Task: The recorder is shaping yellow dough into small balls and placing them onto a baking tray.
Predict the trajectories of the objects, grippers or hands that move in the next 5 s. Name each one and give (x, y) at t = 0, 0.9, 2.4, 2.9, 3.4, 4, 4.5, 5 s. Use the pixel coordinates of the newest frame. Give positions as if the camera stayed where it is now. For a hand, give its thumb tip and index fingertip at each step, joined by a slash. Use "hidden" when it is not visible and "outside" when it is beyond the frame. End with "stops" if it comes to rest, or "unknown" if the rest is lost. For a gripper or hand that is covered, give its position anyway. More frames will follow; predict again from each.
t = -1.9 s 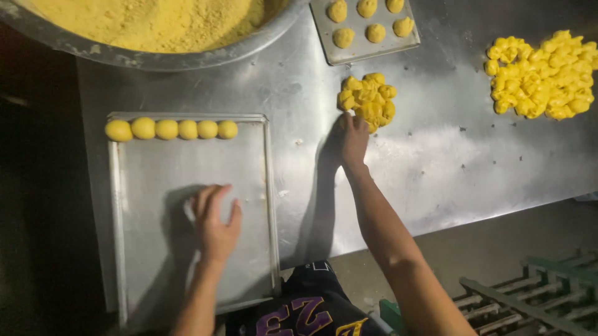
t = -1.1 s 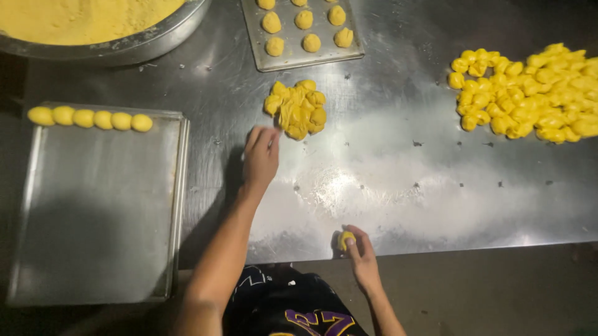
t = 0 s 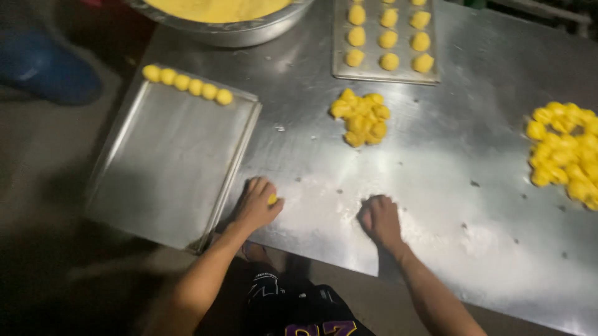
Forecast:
yellow dough ball: hidden hidden hidden hidden (305, 192) (240, 126) (233, 78) (180, 60)
yellow dough ball: (272, 199) hidden (265, 194) (260, 187) hidden hidden (229, 82) (179, 64)
left hand: (281, 198)/(274, 191) (304, 150)/(301, 146) (271, 186)/(271, 180) (270, 195)/(267, 173) (261, 189)/(268, 179) (231, 98)/(236, 79) (228, 92)/(233, 75) (135, 71)/(125, 44)
right hand: (365, 208)/(367, 200) (343, 165)/(344, 156) (367, 208)/(368, 202) (347, 221)/(351, 200) (303, 197)/(309, 184) (243, 134)/(254, 122) (239, 92)/(241, 76) (159, 69)/(153, 40)

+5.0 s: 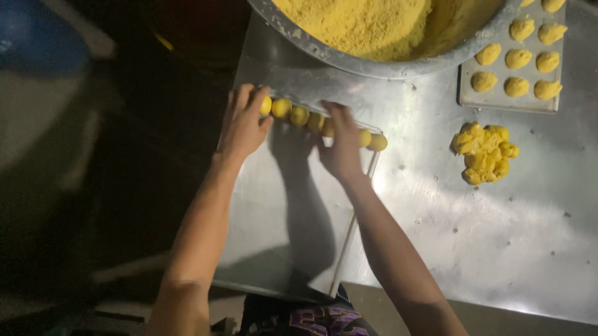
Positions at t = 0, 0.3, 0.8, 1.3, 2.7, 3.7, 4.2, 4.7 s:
yellow dough ball: (377, 143) (377, 143) (377, 143) (377, 143) (383, 145) (425, 200) stops
yellow dough ball: (363, 138) (363, 138) (363, 138) (363, 138) (365, 142) (409, 193) stops
yellow dough ball: hidden hidden hidden hidden hidden hidden (479, 164) (449, 217)
left hand: (269, 120)/(267, 89) (265, 113)/(269, 91) (270, 120)/(275, 87) (295, 125)/(302, 109) (355, 144)/(368, 134) (360, 304)/(370, 284) (421, 311)/(426, 292) (411, 291)/(404, 271)
right hand: (320, 134)/(327, 102) (281, 122)/(284, 93) (299, 116)/(306, 83) (310, 133)/(315, 111) (373, 154)/(381, 135) (476, 181)/(505, 167) (479, 162)/(482, 158) (461, 219)/(447, 214)

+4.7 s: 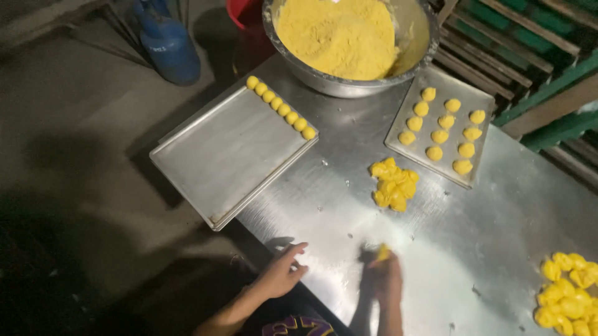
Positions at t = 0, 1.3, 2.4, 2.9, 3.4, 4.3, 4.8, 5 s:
yellow dough ball: (382, 253) hidden hidden hidden hidden hidden (310, 206) (265, 137)
yellow dough ball: hidden hidden hidden (293, 224) (333, 228) (313, 225) (252, 164) (250, 121)
left hand: (307, 268)/(307, 244) (297, 217)/(300, 211) (349, 185)/(349, 181) (302, 220)/(307, 213) (345, 221)/(349, 214) (320, 234)/(322, 210) (250, 165)/(250, 148) (246, 120)/(247, 103)
right hand: (391, 256)/(381, 250) (370, 282)/(375, 275) (378, 225)/(384, 219) (388, 289)/(393, 278) (358, 241)/(362, 232) (363, 285)/(372, 262) (299, 202)/(309, 193) (256, 133)/(264, 120)

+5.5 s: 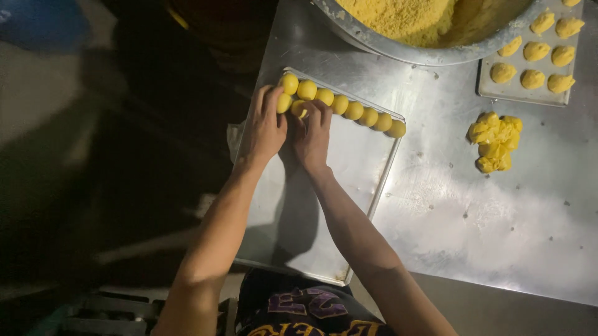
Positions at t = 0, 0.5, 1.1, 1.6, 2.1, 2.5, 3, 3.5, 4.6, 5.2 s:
yellow dough ball: hidden hidden hidden hidden hidden (511, 161) (564, 144) (538, 163) hidden (588, 133)
yellow dough ball: hidden hidden hidden hidden hidden (484, 164) (483, 164) (481, 163) (481, 163) (475, 129)
small clump of yellow dough: (495, 141) (495, 141) (495, 141) (533, 187) (513, 169) (499, 160) (503, 160) (508, 165) (513, 166) (520, 169)
left hand: (283, 116)/(281, 86) (281, 126)/(274, 96) (315, 258)/(312, 245) (469, 217)/(482, 189) (485, 191)/(494, 179) (474, 166)/(480, 155) (490, 164)/(494, 159) (499, 163)/(512, 149) (505, 147)/(517, 132) (474, 127)/(472, 125)
right hand: (299, 119)/(306, 104) (321, 137)/(332, 114) (478, 124)/(490, 117) (509, 223)/(521, 217) (487, 196)/(507, 184) (525, 161)/(519, 156) (548, 143)/(550, 141) (532, 157)/(526, 165) (511, 136)/(511, 130) (580, 139)/(577, 133)

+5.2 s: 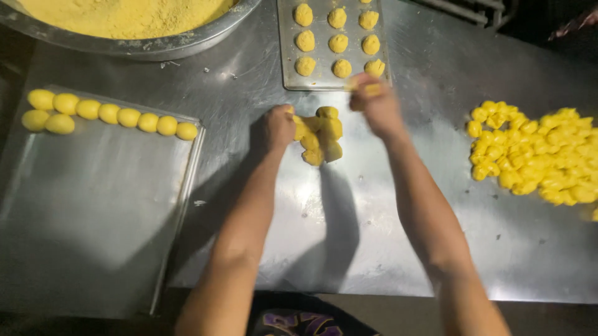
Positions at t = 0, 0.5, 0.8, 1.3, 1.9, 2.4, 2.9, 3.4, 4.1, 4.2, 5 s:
yellow dough ball: (366, 88) (355, 236) hidden hidden hidden hidden hidden hidden hidden hidden (224, 209)
yellow dough ball: (290, 113) (292, 147) (248, 231) hidden hidden (239, 231) hidden hidden hidden hidden (134, 167)
left hand: (295, 113)/(295, 112) (295, 157)/(289, 140) (260, 226)/(247, 212) (272, 216)/(269, 209) (260, 198)/(257, 195) (240, 230)/(238, 223) (274, 204)/(273, 200) (262, 185)/(260, 179) (233, 205)/(234, 195) (245, 202)/(243, 191) (131, 178)/(124, 153)
right hand: (361, 95)/(359, 91) (351, 242)/(356, 230) (327, 251)/(328, 241) (287, 222)/(292, 212) (327, 224)/(331, 217) (333, 257)/(334, 247) (304, 220)/(305, 211) (317, 207)/(319, 199) (344, 235)/(346, 224) (331, 232)/(334, 224) (210, 218)/(218, 202)

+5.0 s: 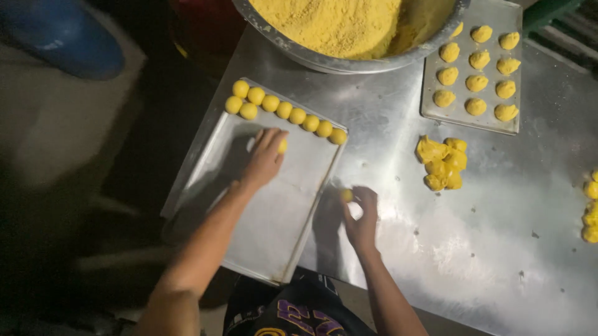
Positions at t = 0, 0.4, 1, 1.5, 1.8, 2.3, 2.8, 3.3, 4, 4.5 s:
yellow dough ball: (347, 195) (282, 120) stops
yellow dough ball: (281, 146) (269, 116) (263, 114) stops
yellow dough piece: hidden hidden hidden (458, 156) (472, 147) (479, 161) (516, 174) (510, 181) (470, 211) (409, 203)
left hand: (282, 154)/(288, 134) (263, 115)/(271, 101) (273, 163)/(272, 144) (312, 225)/(315, 211) (353, 254)/(356, 240) (410, 231)/(414, 213) (457, 173)/(460, 165) (453, 162)/(452, 153) (456, 145)/(458, 134) (444, 150)/(459, 136)
right hand: (343, 200)/(353, 188) (276, 123)/(284, 108) (300, 142)/(314, 121) (466, 158)/(485, 149) (476, 147)/(473, 146) (474, 161)/(480, 151) (523, 172)/(528, 164) (513, 171)/(519, 165) (476, 211)/(473, 201) (455, 156)/(468, 140)

